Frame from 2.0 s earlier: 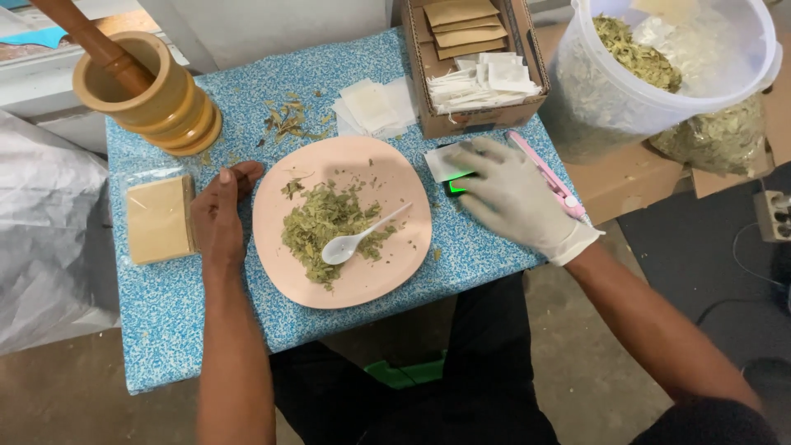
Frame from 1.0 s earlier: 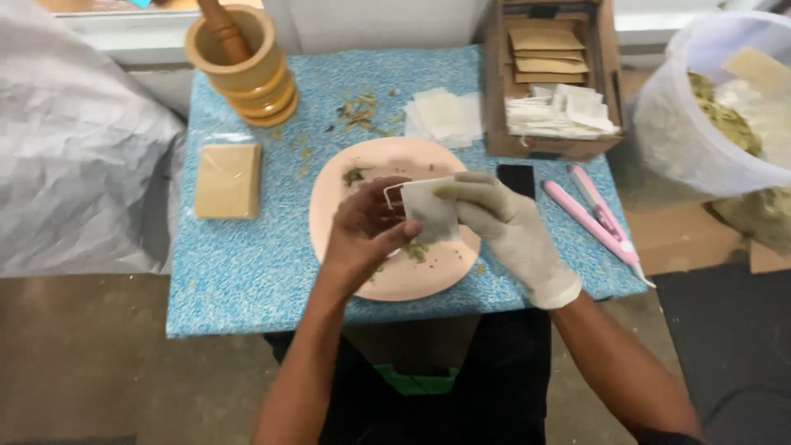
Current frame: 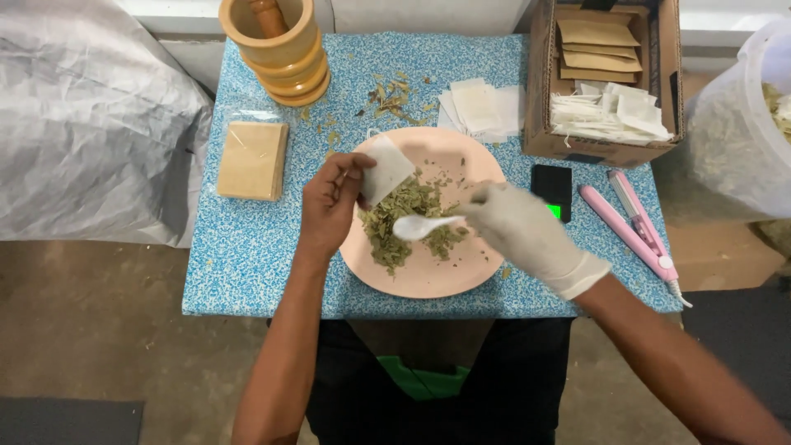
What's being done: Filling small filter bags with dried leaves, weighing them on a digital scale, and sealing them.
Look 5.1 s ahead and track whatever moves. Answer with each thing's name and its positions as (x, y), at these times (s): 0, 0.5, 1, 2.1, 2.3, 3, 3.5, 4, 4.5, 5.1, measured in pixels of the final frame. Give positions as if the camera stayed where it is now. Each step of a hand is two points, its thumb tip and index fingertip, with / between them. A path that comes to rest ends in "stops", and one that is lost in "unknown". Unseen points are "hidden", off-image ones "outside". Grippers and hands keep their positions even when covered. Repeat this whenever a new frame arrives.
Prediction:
small white filter bag: (384, 168) (366, 169) (381, 199) (389, 218) (389, 218) (390, 218) (410, 203) (411, 220) (378, 201) (368, 201)
white plastic spoon: (430, 225) (466, 251) (452, 210) (443, 198) (436, 196) (446, 195) (439, 182) (453, 204) (507, 202) (448, 217)
left hand: (356, 170)/(367, 165) (368, 181)/(361, 159) (379, 207)/(381, 183) (373, 209)/(352, 239) (376, 210)/(370, 234) (376, 208)/(360, 232) (402, 207)/(415, 178) (430, 240)/(449, 192) (407, 209)/(395, 186) (393, 192)/(383, 180)
right hand: (473, 222)/(465, 224) (514, 233)/(496, 240) (492, 208)/(477, 204) (495, 195)/(468, 177) (491, 184)/(452, 174) (497, 195)/(470, 177) (519, 152)/(485, 173) (497, 194)/(467, 189) (555, 189)/(536, 198) (479, 213)/(468, 204)

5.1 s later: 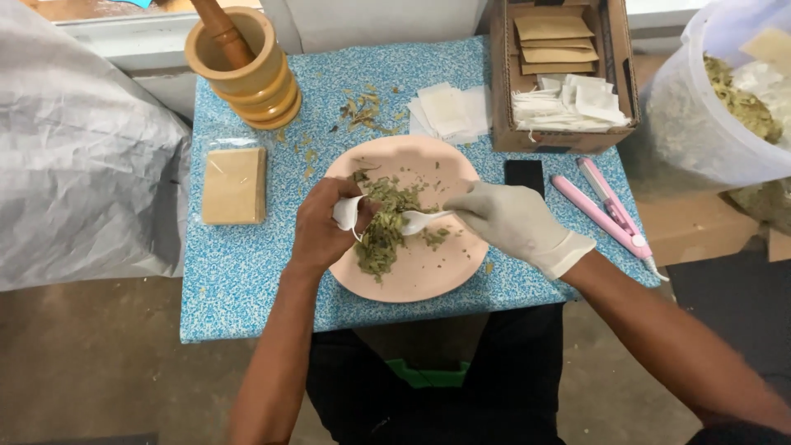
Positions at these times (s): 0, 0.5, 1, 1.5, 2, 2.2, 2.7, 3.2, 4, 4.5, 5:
small white filter bag: (347, 213) (347, 216) (353, 218) (354, 217) (367, 214) (361, 212) (369, 201) (493, 195) (548, 175) stops
white plastic spoon: (428, 219) (443, 191) (404, 206) (410, 203) (405, 192) (397, 183) (429, 232) (432, 232) stops
left hand: (370, 202)/(360, 191) (369, 209)/(358, 195) (360, 217)/(362, 193) (369, 218)/(364, 194) (381, 226)/(371, 190) (383, 215)/(368, 188) (400, 202)/(380, 183) (483, 244)/(475, 158) (321, 196)/(286, 155) (331, 193)/(318, 175) (350, 157)/(352, 143)
right hand: (455, 211)/(445, 203) (483, 182)/(469, 179) (438, 190)/(422, 187) (443, 184)/(424, 185) (436, 176)/(439, 184) (433, 176)/(429, 183) (449, 237)/(444, 217) (502, 188)/(496, 153) (580, 204)/(615, 155) (592, 214)/(626, 170) (623, 188)/(609, 170)

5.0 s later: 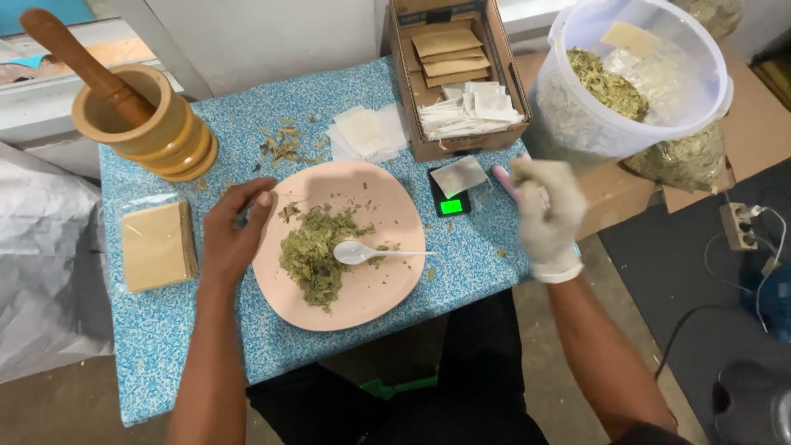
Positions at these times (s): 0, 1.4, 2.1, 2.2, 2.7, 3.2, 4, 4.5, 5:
left hand: (269, 191)/(270, 177) (259, 177)/(262, 157) (253, 176)/(267, 165) (254, 176)/(266, 164) (246, 174)/(261, 163) (249, 174)/(262, 161) (246, 165)/(262, 158) stops
right hand: (523, 178)/(507, 164) (388, 151)/(375, 135) (406, 107)/(389, 102) (406, 107)/(389, 100) (408, 106)/(390, 100) (529, 113)/(508, 94) (532, 161)/(520, 150) (494, 167)/(483, 155) (479, 170)/(470, 167)

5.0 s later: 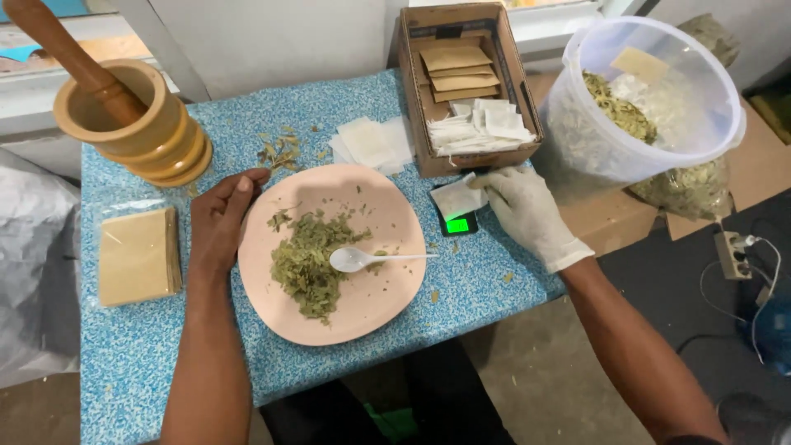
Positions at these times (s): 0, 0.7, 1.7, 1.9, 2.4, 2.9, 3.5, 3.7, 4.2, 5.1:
small white filter bag: (459, 197) (448, 258) (354, 183) (344, 192) (372, 199) (391, 199) (410, 211) (413, 213) (421, 210) (418, 190)
pink heat sealer (mini flat iron): (535, 221) (535, 221) (535, 221) (535, 221) (550, 211) (437, 215) (427, 208) (427, 208) (430, 215) (444, 206)
left hand: (247, 176)/(262, 169) (419, 232)/(437, 218) (335, 206)/(343, 205) (339, 213)/(331, 190) (373, 212)/(357, 165) (393, 222)/(391, 188) (399, 223)/(394, 187) (400, 226)/(397, 188) (388, 203)/(396, 196) (361, 165)/(384, 167)
right hand: (487, 190)/(477, 186) (444, 231)/(425, 241) (521, 182)/(527, 146) (522, 237)/(550, 220) (553, 234)/(546, 197) (442, 239)/(427, 193) (439, 230)/(422, 194) (439, 233)/(423, 193) (442, 238)/(425, 193) (444, 221)/(423, 193)

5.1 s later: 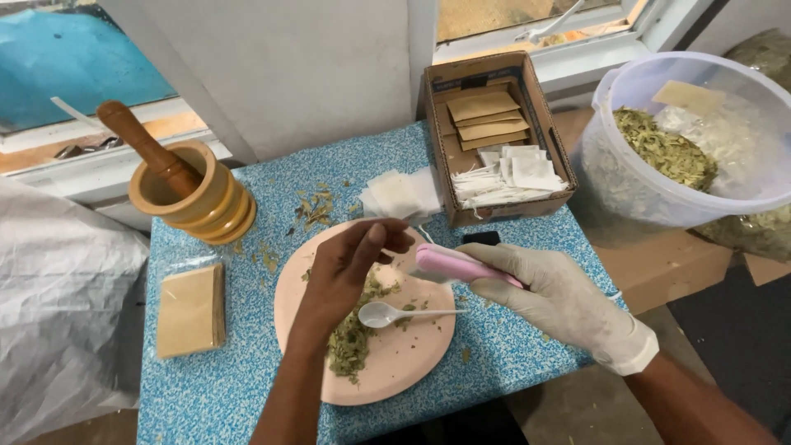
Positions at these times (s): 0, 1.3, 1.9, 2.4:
small white filter bag: (426, 271) (367, 249) hidden hidden
pink heat sealer (mini flat iron): (467, 267) (392, 240) stops
left hand: (381, 232)/(407, 228) (358, 241)/(353, 234) (359, 237)/(361, 223) (358, 239)/(362, 230)
right hand: (468, 283)/(448, 251) (403, 254)/(394, 217) stops

